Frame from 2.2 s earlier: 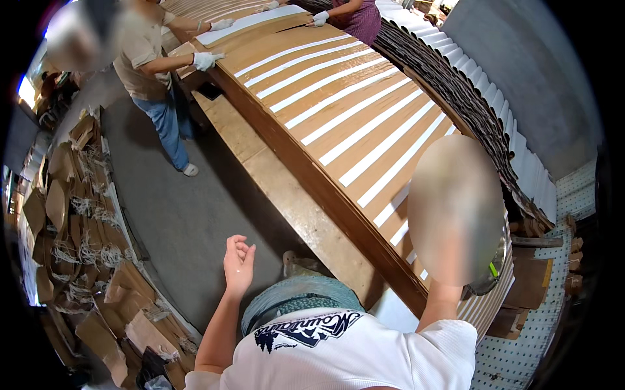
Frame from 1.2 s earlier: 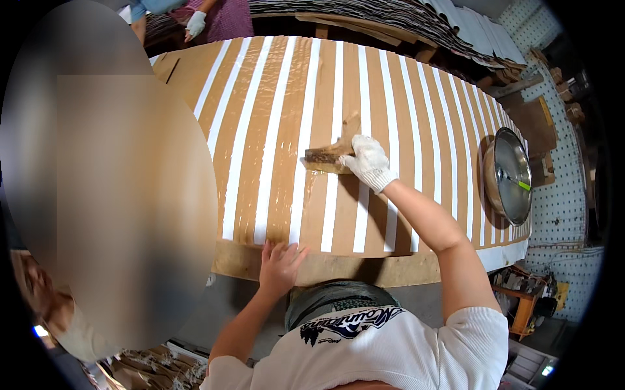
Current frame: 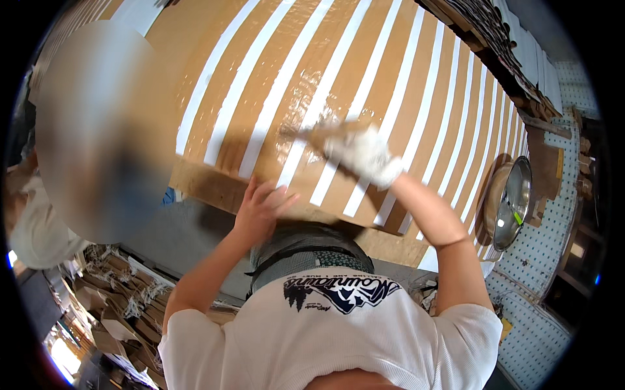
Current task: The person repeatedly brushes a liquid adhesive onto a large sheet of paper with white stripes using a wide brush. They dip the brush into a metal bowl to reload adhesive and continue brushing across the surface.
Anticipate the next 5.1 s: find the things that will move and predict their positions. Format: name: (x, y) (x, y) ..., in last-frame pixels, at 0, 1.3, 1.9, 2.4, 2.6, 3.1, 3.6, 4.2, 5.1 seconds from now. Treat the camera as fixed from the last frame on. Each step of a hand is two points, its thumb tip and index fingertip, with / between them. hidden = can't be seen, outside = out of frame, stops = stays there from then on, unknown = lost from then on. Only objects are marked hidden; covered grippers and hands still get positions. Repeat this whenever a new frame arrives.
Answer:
wide wooden brush: (317, 136) (371, 178) (419, 19) (403, 81) (375, 201) (389, 199) (433, 92) (446, 31) (377, 165)
left hand: (274, 216)/(297, 199) (300, 218)/(321, 205) (292, 230)/(316, 218) (291, 224)/(316, 211) (292, 222)/(322, 206) (293, 227)/(321, 212) (295, 222)/(323, 206) (288, 235)/(308, 220) (301, 219)/(310, 199)
right hand: (331, 145)/(324, 135) (381, 184)/(381, 171) (424, 26)/(427, 22) (417, 89)/(415, 74) (388, 203)/(386, 187) (402, 202)/(399, 190) (440, 102)/(449, 100) (451, 43)/(456, 41) (391, 183)/(397, 174)

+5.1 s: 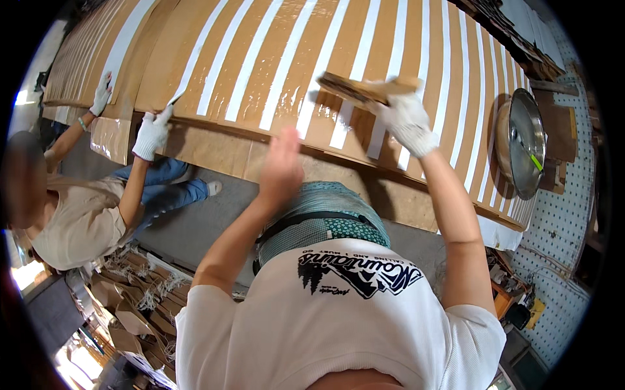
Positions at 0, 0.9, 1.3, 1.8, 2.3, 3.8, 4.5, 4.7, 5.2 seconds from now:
wide wooden brush: (356, 92) (352, 130) (369, 86) outside outside outside outside outside (446, 16)
left hand: (291, 159)/(295, 133) (252, 134)/(236, 120) (284, 141)/(240, 124) (286, 157)/(239, 138) (288, 157)/(241, 137) (265, 140)/(243, 122) (287, 154)/(245, 137) (290, 155)/(246, 140) (283, 153)/(240, 129)
right hand: (374, 105)/(380, 99) (368, 142)/(364, 130) (385, 95)/(396, 93) outside outside outside outside outside (445, 8)/(449, 16)

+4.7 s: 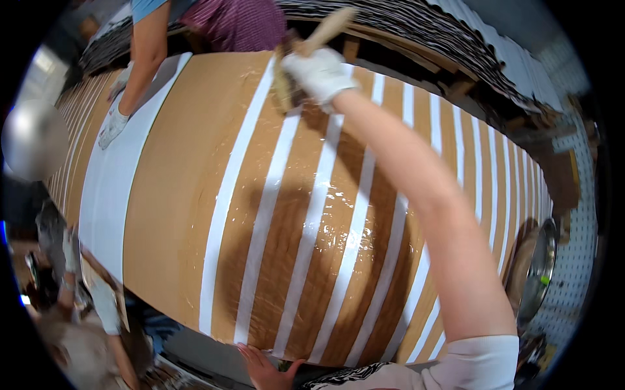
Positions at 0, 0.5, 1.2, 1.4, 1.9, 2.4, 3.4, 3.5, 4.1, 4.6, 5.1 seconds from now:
wide wooden brush: (291, 66) (471, 143) (286, 105) (390, 130) (493, 212) (326, 167) (255, 226) (320, 237) (427, 288) (378, 302) (482, 309)
left hand: (300, 360)/(253, 344) (292, 357)/(245, 340) (298, 355)/(247, 340) (290, 356)/(242, 340) (291, 350)/(240, 336) (297, 353)/(248, 339) (301, 351)/(249, 337) (298, 350)/(248, 337) (294, 347)/(246, 336) (277, 347)/(243, 335) (278, 359)/(247, 350)
right hand: (293, 60)/(304, 65) (473, 134)/(473, 140) (291, 121)/(309, 110) (389, 135)/(390, 136) (497, 198)/(496, 201) (327, 181)/(334, 172) (258, 243)/(275, 224) (317, 254)/(331, 234) (421, 297)/(425, 292) (375, 315)/(376, 306) (482, 316)/(493, 298)

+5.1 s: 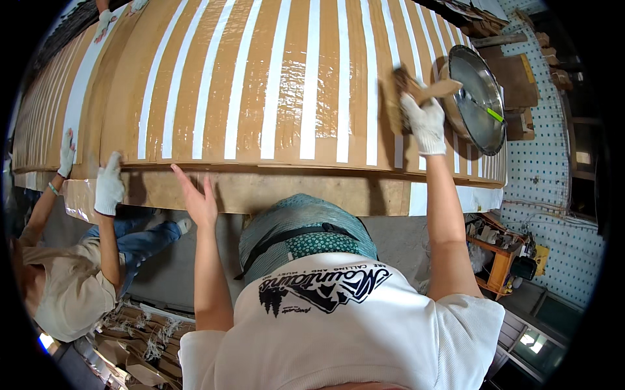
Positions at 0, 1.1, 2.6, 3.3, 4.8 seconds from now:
wide wooden brush: (402, 96) (343, 126) (263, 164) (347, 154) (229, 14)
left hand: (205, 176)/(175, 164) (236, 182)/(232, 158) (208, 182)/(195, 159) (205, 183)/(194, 158) (196, 192)/(193, 175)
right hand: (403, 98)/(410, 85) (350, 140)/(340, 123) (279, 166)/(267, 153) (359, 163)/(351, 146) (233, 8)/(248, 19)

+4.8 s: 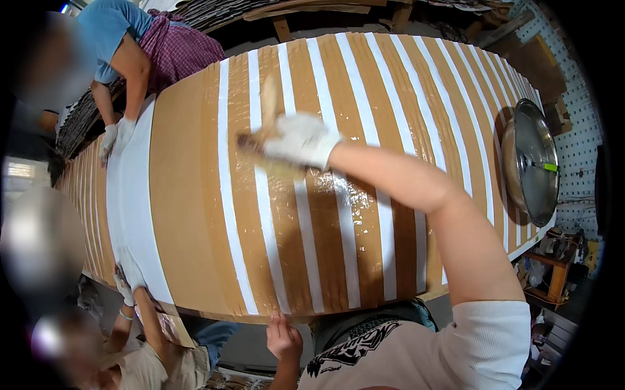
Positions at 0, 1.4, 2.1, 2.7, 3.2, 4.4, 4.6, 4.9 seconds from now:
wide wooden brush: (264, 144) (266, 119) (320, 150) (461, 165) (430, 217) (348, 314) (321, 315) (328, 308)
left hand: (289, 328)/(282, 315) (294, 327)/(282, 312) (297, 320)/(283, 306) (296, 318)/(282, 302) (290, 320)/(277, 304) (315, 330)/(302, 317) (320, 340)/(308, 329) (323, 371)/(313, 365)
right hand: (266, 140)/(288, 141) (269, 115)/(289, 129) (326, 167)/(339, 170) (450, 171)/(457, 168) (432, 225)/(434, 218) (358, 317)/(350, 308) (335, 314)/(324, 311) (343, 309)/(335, 299)

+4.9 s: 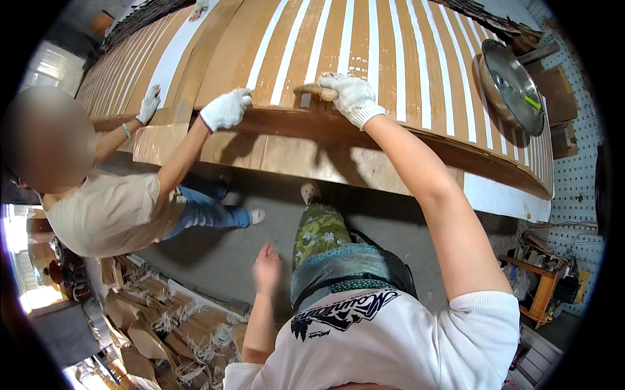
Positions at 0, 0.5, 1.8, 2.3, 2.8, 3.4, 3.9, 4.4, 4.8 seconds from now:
wide wooden brush: (314, 93) (378, 104) (511, 251) (529, 282) (564, 256) (568, 206) (557, 149) (525, 88) (524, 86)
left hand: (275, 255)/(267, 244) (267, 301)/(266, 298) (394, 205)/(395, 205) (472, 238)/(472, 235) (524, 226)/(522, 225) (535, 196)/(529, 206) (513, 180)/(511, 187) (466, 94)/(460, 98) (468, 80)/(464, 91)
right hand: (327, 96)/(322, 88) (386, 105)/(383, 97) (519, 255)/(515, 244) (535, 292)/(534, 279) (566, 265)/(565, 264) (575, 206)/(569, 201) (562, 144)/(554, 143) (535, 86)/(525, 86) (533, 84)/(521, 83)

